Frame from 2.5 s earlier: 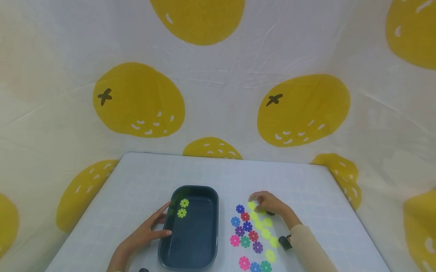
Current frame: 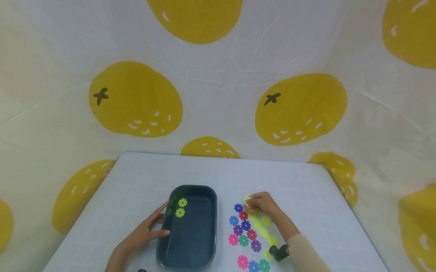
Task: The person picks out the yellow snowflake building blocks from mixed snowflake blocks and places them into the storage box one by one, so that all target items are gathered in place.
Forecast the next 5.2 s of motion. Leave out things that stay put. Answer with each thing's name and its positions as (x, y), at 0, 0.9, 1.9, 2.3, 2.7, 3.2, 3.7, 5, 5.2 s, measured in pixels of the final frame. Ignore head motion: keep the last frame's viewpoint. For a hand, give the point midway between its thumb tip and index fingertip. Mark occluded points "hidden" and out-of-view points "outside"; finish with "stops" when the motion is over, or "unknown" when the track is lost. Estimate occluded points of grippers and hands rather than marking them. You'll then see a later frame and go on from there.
yellow snowflake block: (248, 200) (230, 199) (213, 203) (208, 203) (205, 203) (200, 203) (194, 204) (183, 203) (182, 205)
right hand: (246, 203) (227, 201) (210, 205) (204, 206) (201, 205) (196, 205) (190, 206) (179, 205) (178, 207)

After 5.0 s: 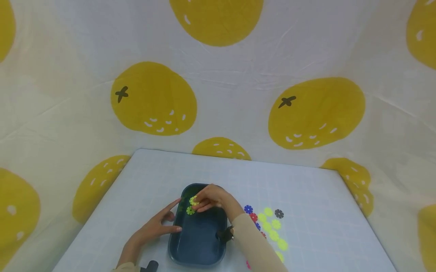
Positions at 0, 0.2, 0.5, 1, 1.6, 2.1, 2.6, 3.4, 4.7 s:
yellow snowflake block: (195, 201) (194, 202) (192, 206) (192, 209) (191, 215) (190, 218) (192, 218) (188, 221) (188, 221)
right hand: (191, 202) (190, 204) (188, 208) (189, 211) (188, 217) (187, 220) (189, 219) (189, 222) (191, 208)

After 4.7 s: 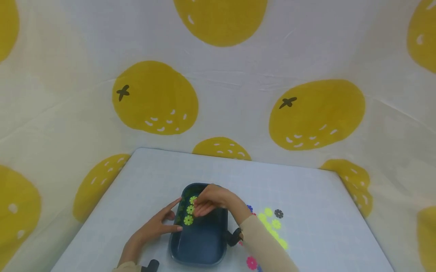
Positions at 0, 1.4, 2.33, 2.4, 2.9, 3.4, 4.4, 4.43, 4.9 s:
right hand: (192, 208) (264, 203) (271, 208) (271, 208) (269, 211) (269, 213) (271, 216) (271, 216) (268, 211)

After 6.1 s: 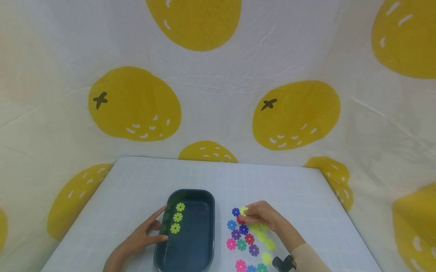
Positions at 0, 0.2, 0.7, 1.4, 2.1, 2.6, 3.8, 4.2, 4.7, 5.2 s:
yellow snowflake block: (244, 211) (243, 211) (237, 211) (229, 211) (223, 212) (216, 214) (205, 218) (199, 220) (189, 220) (177, 217)
right hand: (242, 213) (241, 213) (235, 214) (226, 214) (220, 214) (214, 217) (201, 221) (196, 222) (185, 223) (176, 219)

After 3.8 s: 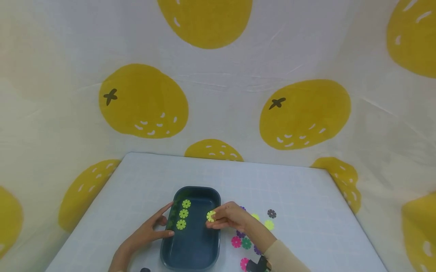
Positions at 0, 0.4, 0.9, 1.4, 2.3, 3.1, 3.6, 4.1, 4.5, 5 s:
yellow snowflake block: (211, 216) (206, 217) (195, 217) (184, 213) (183, 213) (181, 228) (179, 232) (178, 234) stops
right hand: (207, 218) (202, 219) (191, 220) (182, 216) (179, 215) (178, 230) (176, 235) (179, 235) (183, 234) (185, 217)

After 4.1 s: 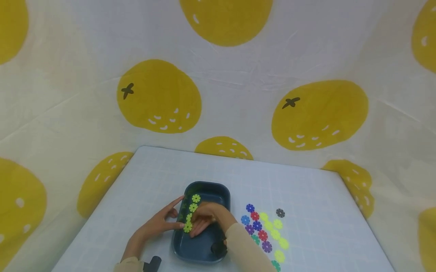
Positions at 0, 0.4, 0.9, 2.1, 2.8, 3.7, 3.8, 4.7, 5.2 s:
right hand: (189, 228) (193, 227) (196, 211) (251, 208) (278, 217) (281, 222) (281, 222) (282, 227) (281, 227)

